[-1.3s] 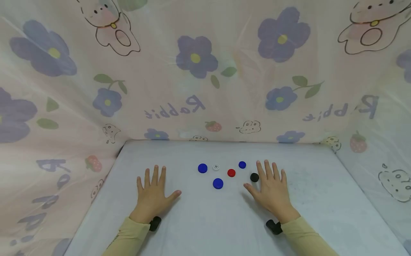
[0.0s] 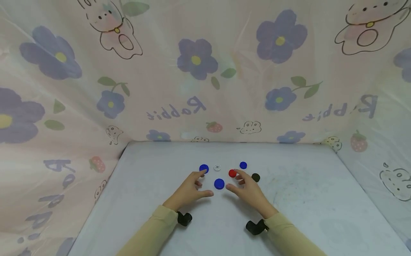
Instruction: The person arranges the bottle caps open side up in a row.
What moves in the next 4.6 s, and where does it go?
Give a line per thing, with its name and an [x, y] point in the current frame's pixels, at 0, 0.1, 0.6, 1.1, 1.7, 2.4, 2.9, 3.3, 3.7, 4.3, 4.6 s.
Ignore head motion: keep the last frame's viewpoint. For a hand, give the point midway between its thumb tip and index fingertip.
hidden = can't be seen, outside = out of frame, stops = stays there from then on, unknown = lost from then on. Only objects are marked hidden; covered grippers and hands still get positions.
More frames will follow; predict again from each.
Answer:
large blue bottle cap: [219, 183] [219, 183] [219, 183] [220, 185] [217, 189] [216, 187] [211, 186] [208, 185] [207, 187] [203, 189] [198, 189]
left hand: [211, 183] [213, 183] [219, 189] [218, 191] [218, 192] [217, 189] [209, 187] [207, 188] [205, 188] [201, 189] [197, 193]
right hand: [232, 180] [230, 181] [227, 187] [225, 190] [223, 192] [221, 189] [216, 188] [214, 187] [213, 187] [207, 191] [203, 191]

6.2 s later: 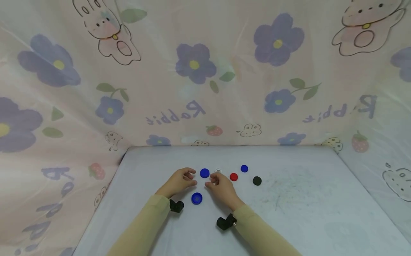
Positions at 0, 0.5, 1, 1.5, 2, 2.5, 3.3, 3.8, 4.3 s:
large blue bottle cap: [205, 173] [205, 173] [202, 175] [202, 179] [202, 179] [202, 183] stops

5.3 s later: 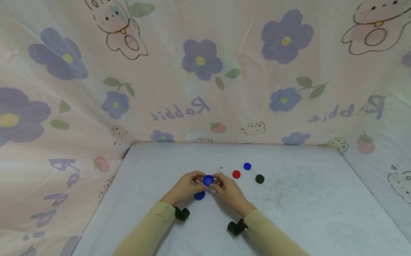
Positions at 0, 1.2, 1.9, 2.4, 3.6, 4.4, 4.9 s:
large blue bottle cap: [208, 181] [207, 195] stops
left hand: [209, 184] [205, 199] [206, 196] [216, 173] [220, 173] [217, 177] [218, 172]
right hand: [213, 182] [211, 197] [213, 193] [224, 169] [224, 171] [220, 175] [220, 172]

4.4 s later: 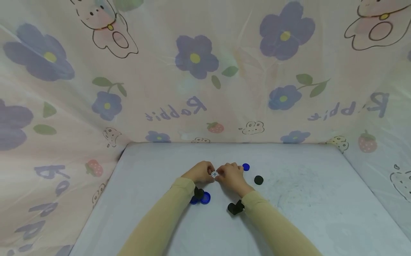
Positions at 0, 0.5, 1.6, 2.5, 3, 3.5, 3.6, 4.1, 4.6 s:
white bottle cap: [215, 174] [214, 170] [214, 182] [212, 181] [213, 180] [214, 182] [214, 183] [215, 193] [214, 197]
left hand: [215, 179] [215, 174] [215, 186] [212, 182] [214, 181] [215, 184] [215, 187] [215, 197] [214, 202]
right hand: [218, 177] [218, 174] [217, 185] [217, 183] [218, 182] [218, 185] [218, 186] [216, 197] [217, 201]

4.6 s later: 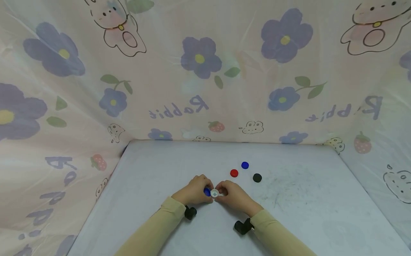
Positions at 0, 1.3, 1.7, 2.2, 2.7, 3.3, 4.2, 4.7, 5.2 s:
red bottle cap: [234, 173] [234, 173] [232, 176] [231, 178] [224, 177] stops
left hand: [214, 198] [233, 178] [232, 181] [231, 182] [226, 181] stops
right hand: [217, 197] [240, 176] [238, 179] [235, 181] [228, 181] stops

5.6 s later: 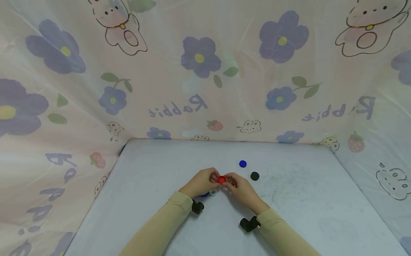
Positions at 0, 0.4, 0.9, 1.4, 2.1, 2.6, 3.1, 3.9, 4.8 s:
red bottle cap: [222, 180] [222, 188] stops
small blue bottle cap: [243, 164] [243, 164] [243, 164] [243, 164] [243, 164] [243, 164] [242, 164] [239, 167] [233, 177]
left hand: [222, 184] [223, 193] [221, 195] [221, 195] [242, 170] [242, 169] [242, 170] [240, 170] [235, 179]
right hand: [225, 182] [222, 192] [223, 194] [224, 194] [252, 165] [250, 165] [247, 168] [244, 169] [237, 178]

